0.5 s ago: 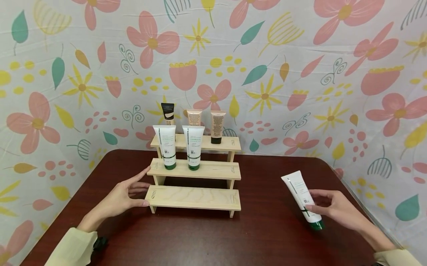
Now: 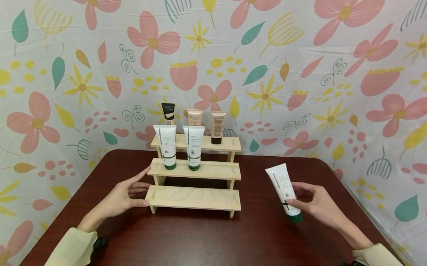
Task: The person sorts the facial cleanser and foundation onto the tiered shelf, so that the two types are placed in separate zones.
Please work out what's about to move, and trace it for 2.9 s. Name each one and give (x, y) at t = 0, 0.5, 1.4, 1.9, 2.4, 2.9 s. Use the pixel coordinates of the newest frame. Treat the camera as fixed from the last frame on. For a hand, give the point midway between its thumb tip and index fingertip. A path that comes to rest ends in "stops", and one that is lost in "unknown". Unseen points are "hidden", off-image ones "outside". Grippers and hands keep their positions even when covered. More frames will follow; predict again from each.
white facial cleanser tube with green cap: (284, 192) (271, 185) (251, 158) (230, 149) (220, 148) hidden
right hand: (294, 192) (279, 186) (258, 161) (236, 152) (226, 151) unknown

